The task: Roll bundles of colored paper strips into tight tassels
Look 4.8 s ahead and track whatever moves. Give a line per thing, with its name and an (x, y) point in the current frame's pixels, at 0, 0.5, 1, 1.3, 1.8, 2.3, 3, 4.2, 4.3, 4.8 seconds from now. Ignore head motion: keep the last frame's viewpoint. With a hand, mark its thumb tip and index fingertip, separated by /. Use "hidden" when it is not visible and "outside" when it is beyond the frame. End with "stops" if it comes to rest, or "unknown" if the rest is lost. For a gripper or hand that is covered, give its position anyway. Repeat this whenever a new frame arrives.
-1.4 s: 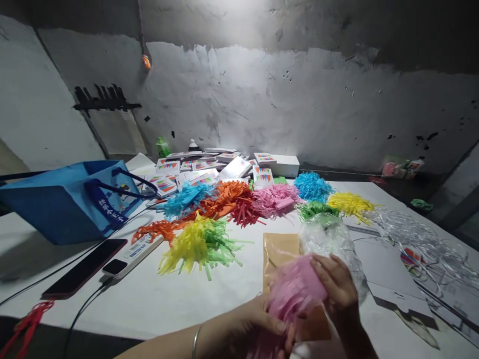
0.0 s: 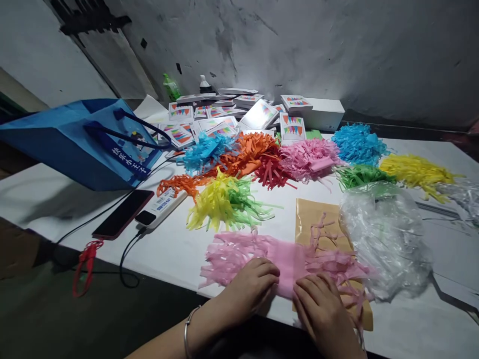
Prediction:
left hand: (276, 285)/(283, 288) (269, 261)/(272, 267) (271, 248)/(272, 257) (270, 248)/(271, 257) (262, 243)/(272, 242) (284, 262)/(289, 265) (271, 254)/(267, 242) (285, 263)/(280, 254) (284, 267)/(286, 254) (283, 266)/(285, 266)
right hand: (300, 295)/(292, 293) (305, 267)/(299, 269) (305, 269)/(299, 261) (348, 273)/(343, 267) (299, 274)/(283, 263) (300, 279)/(290, 267) (302, 289)/(294, 284) (300, 280)/(295, 279) (302, 278)/(296, 281) (296, 274)/(293, 275)

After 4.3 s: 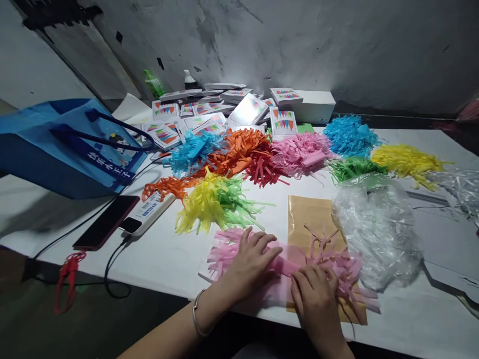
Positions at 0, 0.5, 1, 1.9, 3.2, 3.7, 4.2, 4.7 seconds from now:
pink fringed tissue paper bundle: (284, 267) (283, 264) (282, 264) (282, 264) (283, 267) (284, 262) (298, 252) (299, 270)
left hand: (278, 266)/(279, 253) (276, 265)/(278, 265) (275, 269)/(273, 271) (269, 264)/(270, 264) (273, 264)/(273, 267) (283, 275)/(278, 278) (280, 284)/(283, 276) (363, 328)/(371, 330)
right hand: (294, 277)/(290, 279) (289, 273)/(286, 274) (295, 273)/(286, 272) (299, 265)/(295, 269) (294, 271)/(289, 272) (291, 270)/(282, 273) unknown

